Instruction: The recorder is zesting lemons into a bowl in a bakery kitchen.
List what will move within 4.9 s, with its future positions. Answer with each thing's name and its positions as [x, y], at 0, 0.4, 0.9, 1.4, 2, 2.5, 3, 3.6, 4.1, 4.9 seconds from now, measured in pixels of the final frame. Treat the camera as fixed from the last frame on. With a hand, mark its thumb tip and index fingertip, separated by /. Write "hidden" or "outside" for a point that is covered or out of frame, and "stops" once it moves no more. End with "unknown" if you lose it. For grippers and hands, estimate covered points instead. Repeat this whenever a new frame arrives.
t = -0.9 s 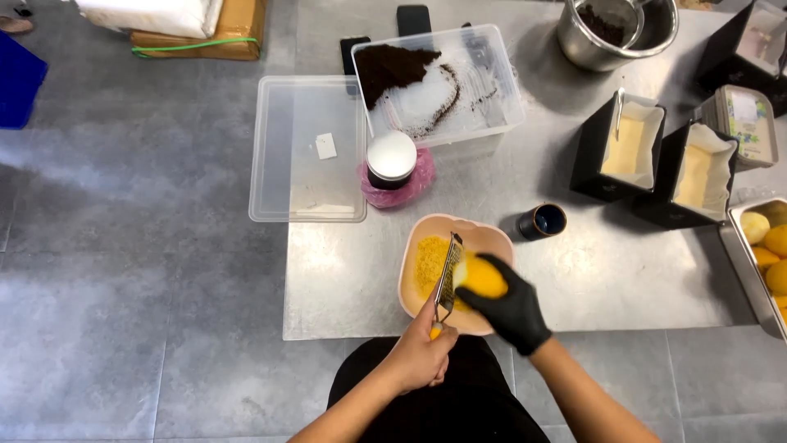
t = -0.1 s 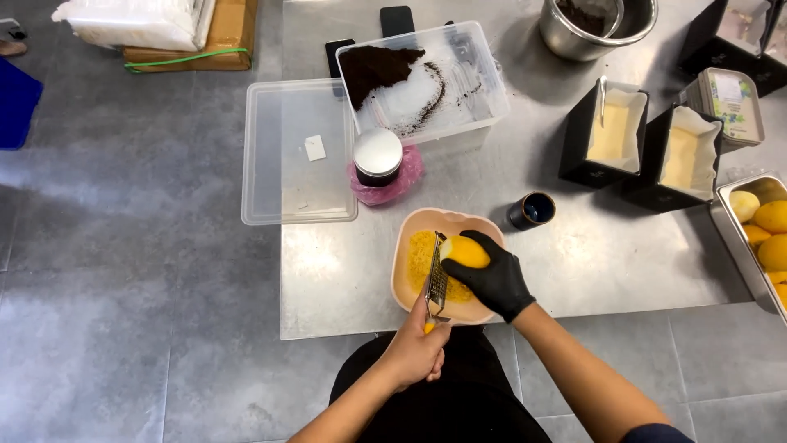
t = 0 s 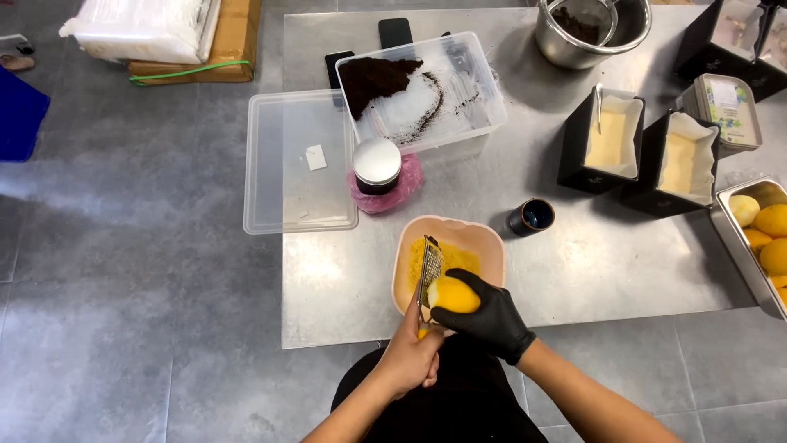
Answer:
metal grater with yellow handle: [429, 278] [429, 278] [422, 269] [426, 270] [442, 279] [435, 279] [442, 270] [445, 273] [441, 280] [438, 285]
partly zested lemon: [454, 295] [458, 270] [452, 290] [488, 282] [471, 280] [462, 292] [471, 277] [476, 269] [470, 263] [461, 291]
right hand: [441, 296]/[453, 261] [440, 291]/[454, 260] [440, 296]/[446, 265] [504, 271]/[472, 269] [457, 292]/[468, 259] [452, 295]/[466, 263] [475, 290]/[478, 257] [462, 283]/[476, 245] [455, 279]/[471, 244] [448, 292]/[465, 256]

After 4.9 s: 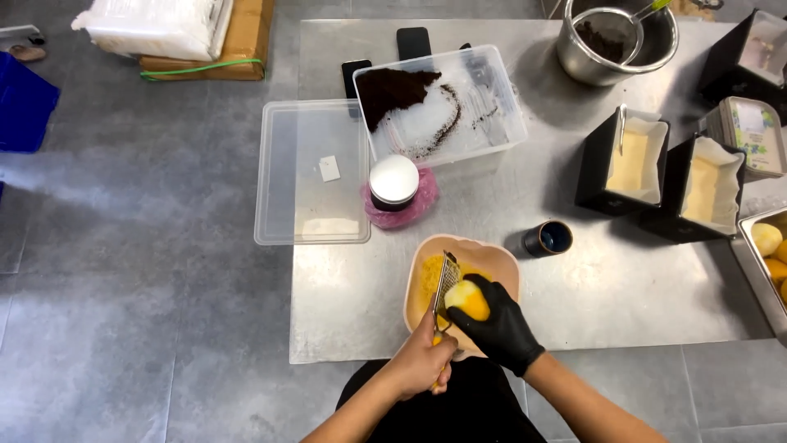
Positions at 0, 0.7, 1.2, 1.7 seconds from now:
partly zested lemon: [467, 300] [466, 271] [500, 291] [482, 277]
left hand: [454, 341]/[438, 289] [456, 340]/[442, 292] [452, 340]/[431, 305] [457, 341]/[450, 324]
right hand: [454, 300]/[472, 263] [450, 290]/[468, 259] [521, 275]/[483, 280] [466, 292]/[486, 257]

